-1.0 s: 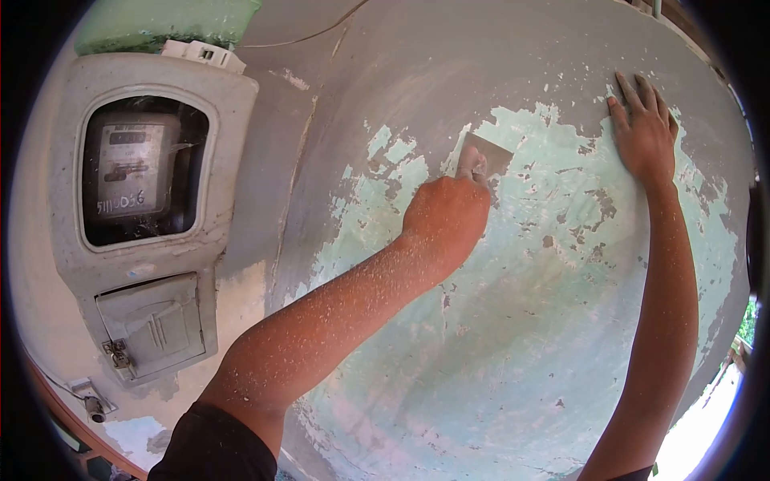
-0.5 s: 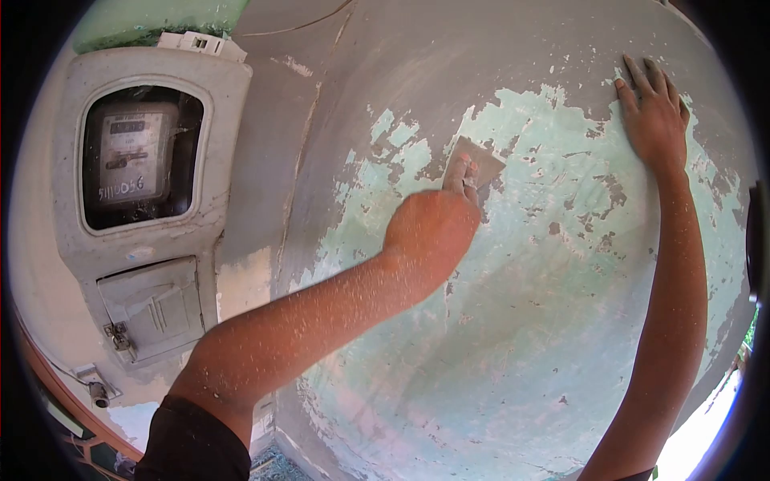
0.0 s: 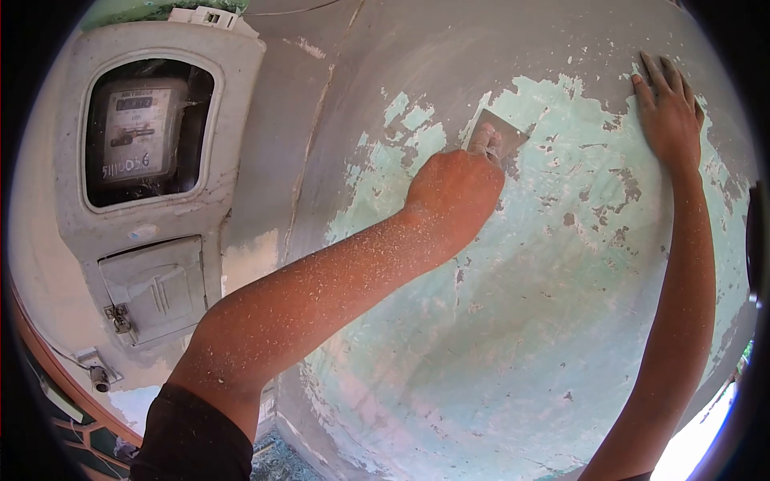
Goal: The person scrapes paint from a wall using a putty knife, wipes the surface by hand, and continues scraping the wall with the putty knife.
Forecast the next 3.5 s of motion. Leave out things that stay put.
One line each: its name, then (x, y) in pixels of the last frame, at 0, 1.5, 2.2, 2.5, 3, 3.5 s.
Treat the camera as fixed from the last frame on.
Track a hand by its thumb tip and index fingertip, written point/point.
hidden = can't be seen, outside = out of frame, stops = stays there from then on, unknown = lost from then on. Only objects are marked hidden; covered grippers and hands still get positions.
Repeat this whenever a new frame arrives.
metal putty knife: (493, 141) (497, 138) (501, 100) (502, 87) (492, 164) (434, 166)
left hand: (462, 181)/(485, 140) (473, 164)/(488, 130) (473, 132)/(490, 100) (474, 119)/(488, 92) (458, 216)/(477, 162) (402, 213)/(422, 167)

